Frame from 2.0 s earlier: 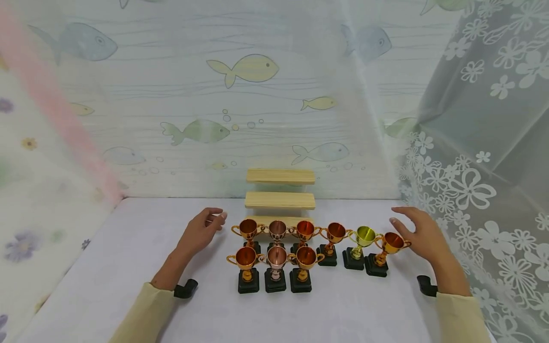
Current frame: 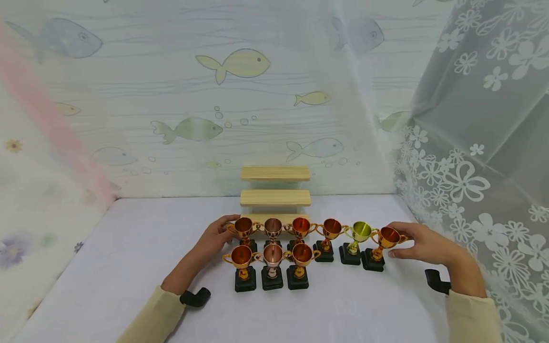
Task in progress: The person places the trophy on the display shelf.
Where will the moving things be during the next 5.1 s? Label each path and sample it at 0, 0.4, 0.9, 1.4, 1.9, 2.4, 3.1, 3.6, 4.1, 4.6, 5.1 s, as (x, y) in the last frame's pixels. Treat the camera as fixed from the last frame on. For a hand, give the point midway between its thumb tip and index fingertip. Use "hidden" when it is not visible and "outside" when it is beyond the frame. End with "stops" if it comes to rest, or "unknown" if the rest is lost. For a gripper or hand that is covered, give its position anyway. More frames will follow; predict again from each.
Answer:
orange-gold trophy with black base: (381, 247) (380, 247) (387, 245) (395, 238) (398, 223) (399, 209) (382, 178) (352, 160) (320, 150) (291, 149) (267, 149)
right hand: (381, 243) (378, 246) (384, 240) (392, 233) (397, 221) (398, 208) (381, 180) (349, 159) (318, 148) (289, 147) (264, 147)

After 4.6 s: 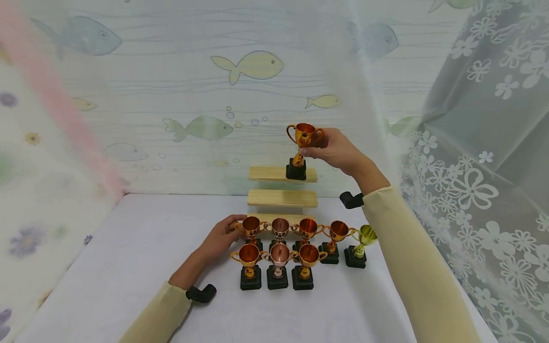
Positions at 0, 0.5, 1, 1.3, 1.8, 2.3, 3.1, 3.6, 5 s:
orange-gold trophy with black base: (300, 151) (277, 150) (264, 151) stops
right hand: (298, 148) (274, 148) (261, 150) (261, 150) (261, 150) (260, 153) (258, 156) (263, 156) (336, 199)

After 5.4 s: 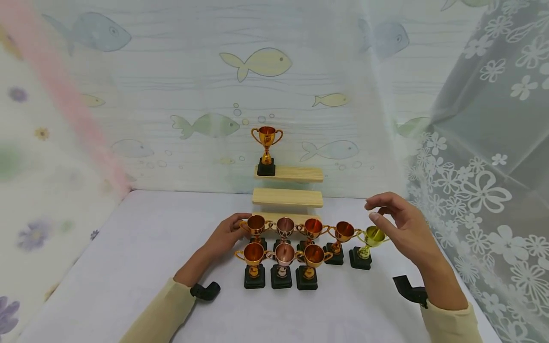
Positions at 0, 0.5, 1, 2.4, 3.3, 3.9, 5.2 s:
yellow-gold trophy with black base: (367, 246) (367, 246) (367, 246) (377, 247) (383, 223) (375, 207) (312, 155)
right hand: (366, 210) (373, 218) (368, 233) (368, 246) (376, 225) (369, 206) (308, 159)

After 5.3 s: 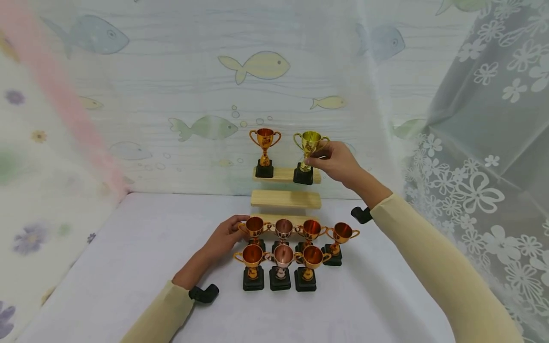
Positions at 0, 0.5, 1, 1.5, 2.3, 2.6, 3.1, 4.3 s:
yellow-gold trophy with black base: (307, 156) (296, 153) (289, 152) stops
right hand: (304, 160) (292, 156) (285, 155) (286, 156) (295, 157) (301, 160) (317, 172) (344, 212)

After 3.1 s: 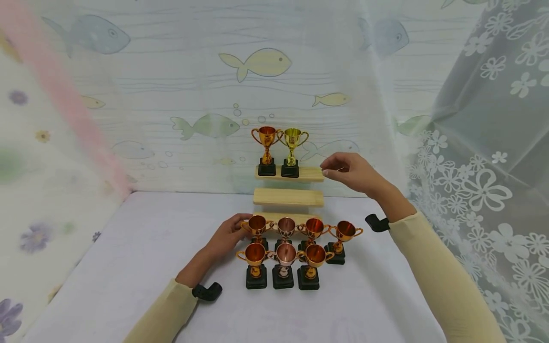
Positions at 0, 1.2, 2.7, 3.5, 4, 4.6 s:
copper-orange trophy with black base: (341, 241) (341, 241) (340, 241) (341, 241) (343, 238) (346, 229)
right hand: (320, 171) (347, 210) (334, 241) (334, 241) (337, 239) (341, 230)

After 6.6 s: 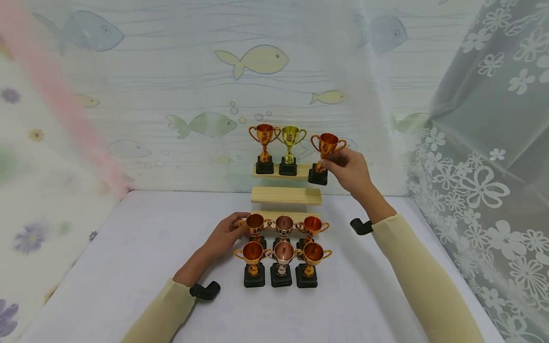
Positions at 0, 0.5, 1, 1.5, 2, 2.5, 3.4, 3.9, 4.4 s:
copper-orange trophy with black base: (323, 157) (316, 155) (313, 152) stops
right hand: (319, 160) (313, 157) (311, 155) (310, 154) (313, 154) (321, 164) (325, 207) (321, 221) (313, 234)

